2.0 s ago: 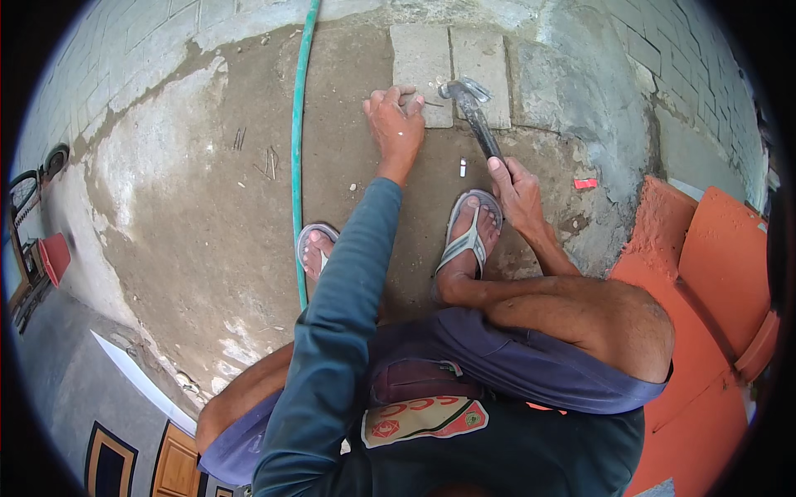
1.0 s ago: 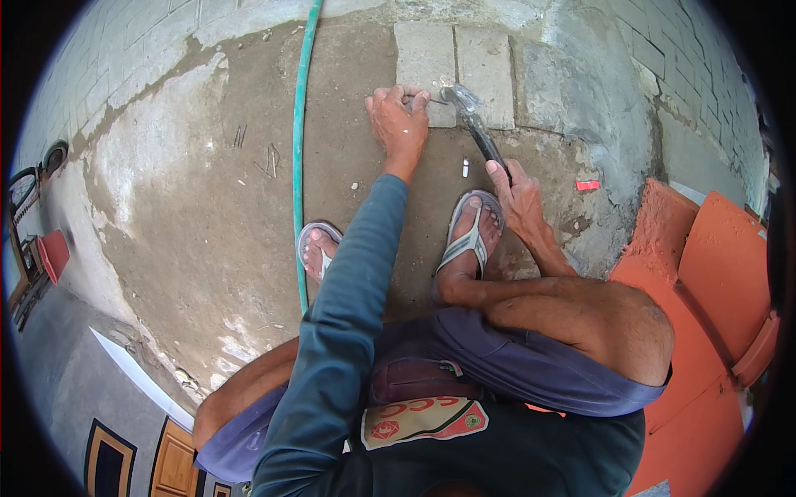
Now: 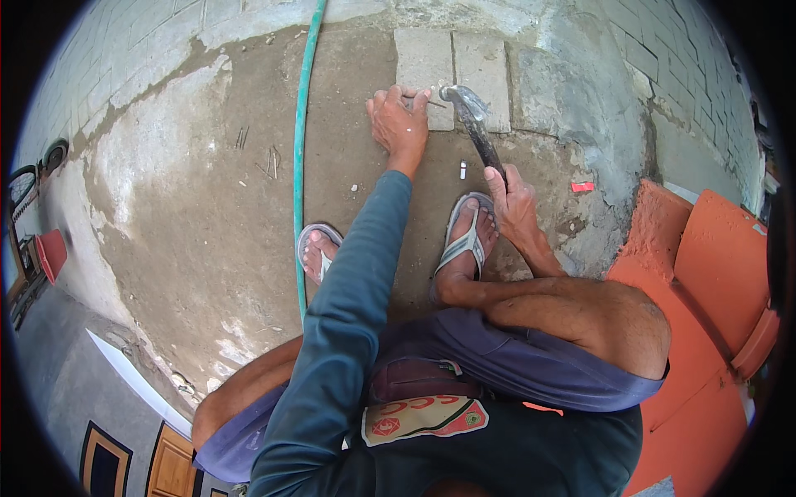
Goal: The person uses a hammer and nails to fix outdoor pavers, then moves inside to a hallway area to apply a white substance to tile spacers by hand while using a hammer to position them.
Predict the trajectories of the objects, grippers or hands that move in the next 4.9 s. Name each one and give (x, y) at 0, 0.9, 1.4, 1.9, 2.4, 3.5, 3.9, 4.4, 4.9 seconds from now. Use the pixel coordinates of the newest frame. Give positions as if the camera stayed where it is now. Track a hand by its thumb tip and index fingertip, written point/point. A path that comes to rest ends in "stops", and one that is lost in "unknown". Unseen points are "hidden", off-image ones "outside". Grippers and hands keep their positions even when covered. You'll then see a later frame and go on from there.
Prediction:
claw hammer with black handle: (475, 127) (476, 125) (475, 127) (492, 115) (482, 109) (485, 116) (489, 124) (483, 133) (479, 130)
thin metal nail: (433, 103) (441, 102) (438, 99) (445, 101) (256, 135) hidden hidden hidden hidden
thin metal nail: hidden hidden hidden hidden hidden (420, 98) (438, 108) stops
left hand: (428, 96)/(412, 97) (432, 95)/(417, 95) (431, 92)/(413, 96) (434, 104)/(430, 99) (254, 147)/(249, 144) (408, 100)/(404, 92) (419, 111)/(414, 100) (423, 104)/(417, 99) (424, 106)/(416, 102)
right hand: (491, 168)/(496, 173) (497, 163)/(503, 168) (491, 166)/(501, 175) (506, 160)/(508, 176) (500, 150)/(502, 175) (499, 158)/(500, 177) (501, 165)/(502, 184) (497, 173)/(502, 171) (495, 168)/(503, 175)

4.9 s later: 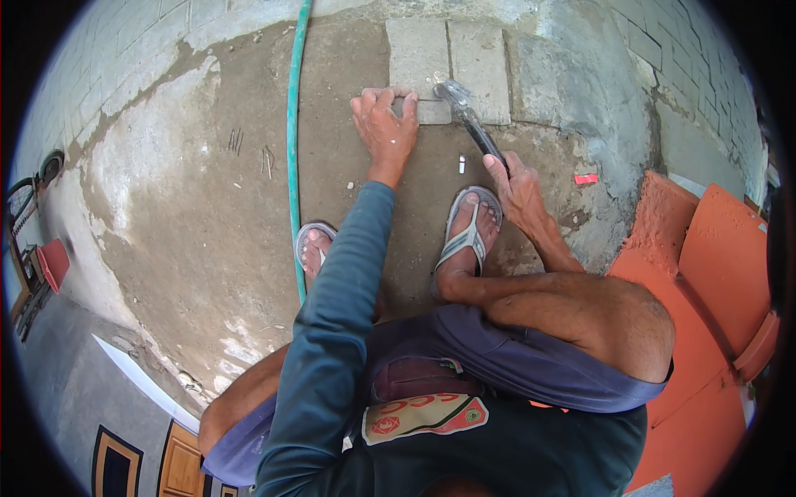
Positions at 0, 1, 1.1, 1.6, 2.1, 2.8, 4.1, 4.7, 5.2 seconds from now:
claw hammer with black handle: (470, 119) (472, 113) (462, 122) (464, 120) (463, 125) (462, 121) (469, 110) (457, 110) (452, 116)
left hand: (412, 98)/(404, 94) (409, 101)/(401, 95) (412, 102)/(404, 96) (413, 109)/(408, 104) (411, 109)/(405, 101) (413, 113)/(410, 103) (398, 105)/(394, 93) stops

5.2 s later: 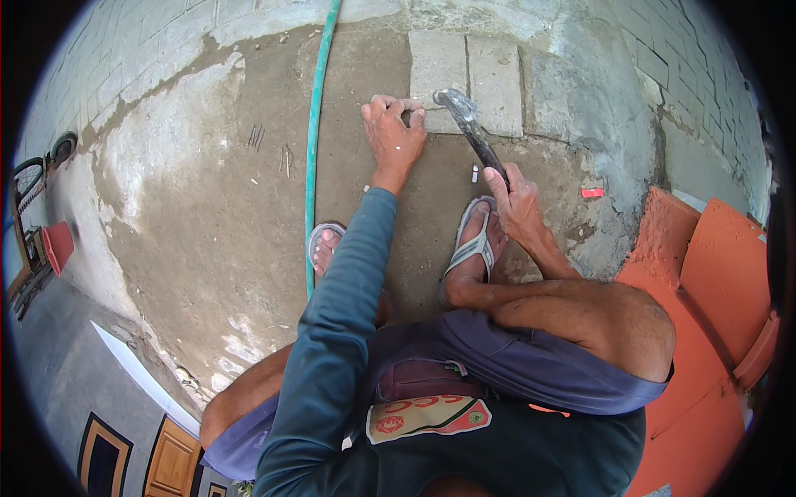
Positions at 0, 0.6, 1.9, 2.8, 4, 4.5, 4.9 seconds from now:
claw hammer with black handle: (470, 128) (482, 121) (466, 119) (471, 121) (476, 115) (471, 123) (490, 116)
thin metal nail: (432, 109) (408, 102) hidden (428, 108) hidden hidden hidden
left hand: (420, 114)/(415, 107) (391, 107)/(386, 104) (412, 113)/(411, 108) (413, 120)/(412, 113) (279, 154)/(275, 152) (281, 154)/(281, 149) (382, 102)/(385, 97)
right hand: (489, 170)/(496, 177) (500, 165)/(502, 175) (486, 158)/(495, 167) (489, 158)/(501, 167) (495, 153)/(505, 170) (492, 161)/(501, 176) (503, 157)/(508, 176)

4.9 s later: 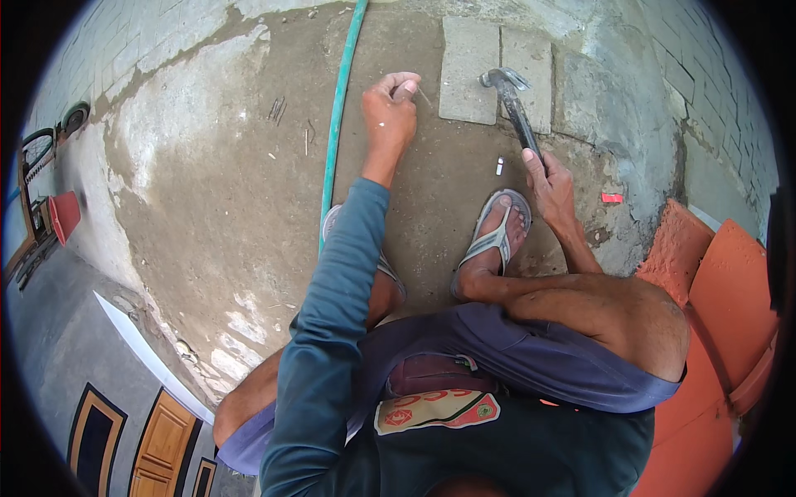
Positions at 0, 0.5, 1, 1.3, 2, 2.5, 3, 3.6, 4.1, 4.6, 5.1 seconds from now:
claw hammer with black handle: (515, 109) (510, 116) (513, 116) (509, 119) (507, 128) (504, 122) (515, 116) stops
thin metal nail: (423, 96) (452, 89) (469, 97) (466, 98) (465, 100) stops
left hand: (405, 86)/(409, 81) (439, 100)/(440, 93) (454, 101)/(450, 96) (452, 101)/(449, 96) (454, 104)/(450, 99) (456, 106)/(452, 99) (455, 103)/(452, 99) (455, 105)/(453, 100) stops
right hand: (526, 152)/(528, 171) (523, 159)/(525, 176) (524, 160)/(525, 169) (523, 163)/(527, 167) (519, 167)/(527, 171) (520, 164)/(527, 171) (529, 162)/(532, 170) (525, 167)/(530, 172) (525, 173)/(529, 180) (525, 168)/(530, 180) (529, 165)/(533, 177)

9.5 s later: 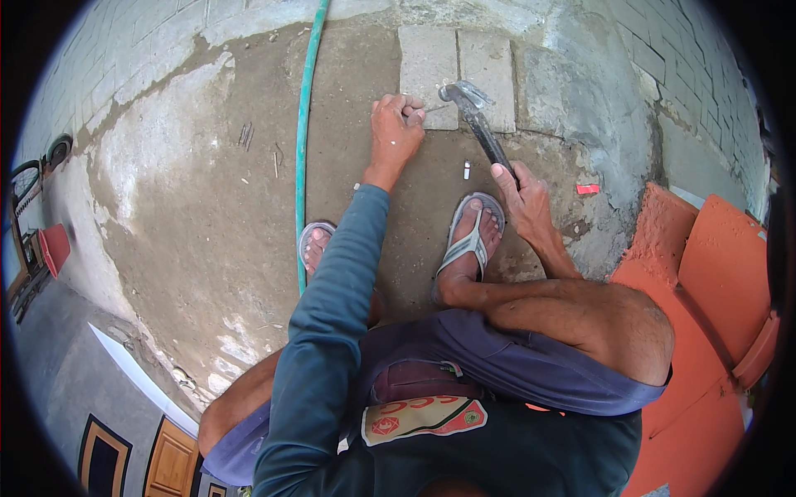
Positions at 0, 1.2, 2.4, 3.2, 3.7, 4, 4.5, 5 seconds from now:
claw hammer with black handle: (478, 123) (468, 120) (467, 129) (487, 105) (473, 107) (476, 112) (489, 119) (476, 119)
thin metal nail: (437, 108) (432, 107) (432, 112) (255, 127) hidden hidden hidden hidden
bent metal nail: (280, 153) (280, 153) (280, 153) (280, 153) (299, 128) (312, 112) (429, 101) (431, 100)
left hand: (418, 115)/(417, 105) (417, 112)/(413, 102) (424, 119)/(418, 105) (256, 140)/(252, 140) (282, 144)/(279, 148) (319, 110)/(317, 100) (423, 106)/(420, 95) (419, 103)/(415, 95)
right hand: (496, 167)/(503, 178) (489, 164)/(496, 171) (489, 167)/(502, 175) (504, 148)/(510, 171) (494, 150)/(504, 173) (499, 155)/(506, 179) (506, 162)/(508, 183) (492, 161)/(497, 177)

